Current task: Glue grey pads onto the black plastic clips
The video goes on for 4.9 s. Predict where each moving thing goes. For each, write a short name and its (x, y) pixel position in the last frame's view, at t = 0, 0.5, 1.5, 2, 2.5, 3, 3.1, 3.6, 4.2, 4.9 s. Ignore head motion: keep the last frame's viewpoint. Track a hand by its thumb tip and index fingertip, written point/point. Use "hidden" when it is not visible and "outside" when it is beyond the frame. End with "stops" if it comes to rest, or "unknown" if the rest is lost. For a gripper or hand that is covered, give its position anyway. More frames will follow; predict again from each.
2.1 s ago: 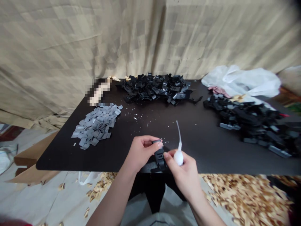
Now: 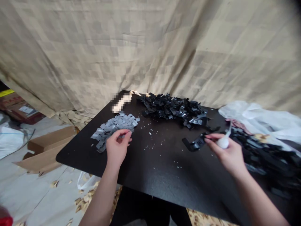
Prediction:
white glue bottle with long nozzle: (223, 143) (200, 166) (231, 192) (231, 197) (238, 201) (224, 188) (217, 184) (229, 172) (242, 157) (236, 158)
black plastic clip: (197, 143) (180, 168) (202, 203) (208, 208) (212, 206) (200, 190) (196, 181) (187, 176) (193, 177) (192, 176)
grey square pad: hidden (124, 139) (199, 181) (196, 191) (201, 205) (192, 184) (200, 195) (196, 192) (204, 195) (203, 194)
left hand: (131, 133)/(130, 132) (131, 134)/(129, 133) (196, 178)/(198, 181) (199, 194)/(195, 186) (193, 194)/(200, 205) (194, 184)/(192, 186) (199, 189)/(194, 191) (196, 190)/(193, 193) (204, 194)/(202, 198) (204, 193)/(201, 196)
right hand: (206, 140)/(208, 137) (186, 160)/(186, 158) (206, 180)/(203, 177) (205, 185)/(202, 179) (210, 180)/(208, 177) (203, 172)/(202, 167) (198, 170)/(198, 165) unknown

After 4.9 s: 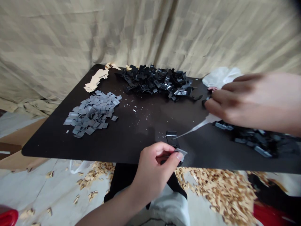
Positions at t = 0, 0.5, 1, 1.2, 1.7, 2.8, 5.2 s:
white glue bottle with long nozzle: (214, 117) (214, 113) (196, 131) (179, 145) (179, 145) (175, 146) (195, 82)
black plastic clip: (172, 141) (172, 142) (165, 137) (165, 137) (165, 140) (161, 148) hidden
grey square pad: (182, 154) (182, 155) (172, 147) (169, 145) (164, 140) (164, 137) hidden
left hand: (182, 154)/(179, 156) (181, 154)/(181, 157) (172, 146)/(170, 148) (170, 145)/(170, 147) (163, 139)/(161, 138) (164, 135)/(161, 128) (109, 114)/(109, 110)
right hand: (223, 99)/(227, 110) (225, 102)/(225, 107) (181, 129)/(185, 137) (167, 141)/(169, 145) (166, 140)/(170, 147) (164, 144)/(170, 151) (189, 86)/(192, 86)

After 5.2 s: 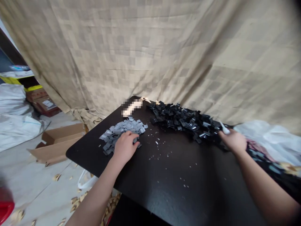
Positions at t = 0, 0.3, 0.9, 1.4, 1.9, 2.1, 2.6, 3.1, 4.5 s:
white glue bottle with long nozzle: (226, 131) (228, 146) (235, 222) outside outside (218, 225) outside outside (247, 189)
black plastic clip: (216, 136) (217, 146) (218, 189) (221, 204) (198, 195) (206, 182) (182, 176) (189, 188) (195, 198)
grey square pad: hidden hidden (199, 185) (198, 191) (185, 181) (183, 179) (191, 188) (202, 213) outside
left hand: (137, 141)/(138, 136) (140, 145)/(141, 144) (201, 187)/(200, 190) (196, 190)/(197, 195) (184, 177)/(183, 181) (181, 175)/(182, 178) (190, 183)/(192, 186) (199, 210)/(200, 213) (206, 218)/outside

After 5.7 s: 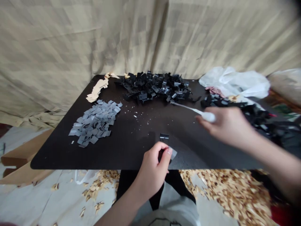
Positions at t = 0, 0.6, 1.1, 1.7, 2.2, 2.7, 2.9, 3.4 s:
white glue bottle with long nozzle: (209, 117) (182, 151) (184, 151) (183, 151) (181, 152) (179, 153) stops
black plastic clip: (164, 142) (166, 142) (169, 145) (169, 144) (167, 147) (165, 150) (165, 151) (164, 153)
grey square pad: (173, 154) (172, 150) (160, 149) (157, 145) (159, 143) (165, 141) stops
left hand: (171, 150)/(172, 156) (170, 148)/(172, 155) (163, 145)/(158, 152) (158, 144)/(156, 142) (159, 140)/(157, 136) (164, 139)/(163, 139) (164, 140)/(162, 140) (166, 143)/(166, 139)
right hand: (198, 122)/(207, 125) (171, 147)/(172, 149) (173, 145)/(175, 150) (172, 146)/(176, 151) (170, 148)/(174, 152) (168, 151)/(170, 155) (168, 152)/(170, 155) (170, 157)/(171, 157)

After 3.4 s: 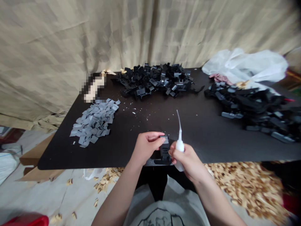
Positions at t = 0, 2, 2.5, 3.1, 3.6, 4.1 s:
white glue bottle with long nozzle: (180, 150) hidden hidden (222, 109) (196, 138) (203, 147)
black plastic clip: (165, 149) (288, 81) hidden hidden hidden hidden
black plastic clip: (198, 90) (198, 90) (198, 90) (195, 114) (179, 127) (187, 134)
grey square pad: hidden hidden hidden hidden (134, 118) (164, 126)
left hand: (166, 139)/(166, 135) (146, 132)/(148, 134) (132, 130)/(133, 129) (103, 114)/(102, 113) (132, 126)/(130, 115) (160, 140)/(164, 124)
right hand: (170, 153)/(172, 153) (288, 75)/outside (206, 82)/(210, 83) (202, 112)/(208, 111) (187, 130)/(189, 127) (196, 138)/(197, 130)

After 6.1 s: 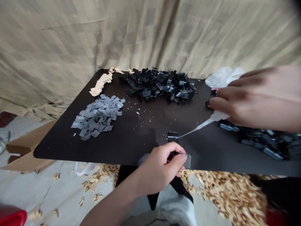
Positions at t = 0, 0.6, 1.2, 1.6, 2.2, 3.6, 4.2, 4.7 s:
white glue bottle with long nozzle: hidden (211, 117) (216, 112) (202, 132) (188, 148) (186, 151) stops
black plastic clip: (173, 143) (173, 142) (172, 141) (168, 138) (174, 141) (171, 149) (170, 151) (169, 151)
grey square pad: (187, 161) (187, 160) (186, 157) (178, 152) (178, 153) (173, 140) (172, 141) (171, 141)
left hand: (187, 155)/(188, 160) (187, 154)/(189, 159) (185, 151)/(187, 156) (179, 147)/(180, 149) (175, 149)/(178, 149) (174, 139)/(166, 136) (173, 140)/(165, 137) (171, 141)/(168, 135)

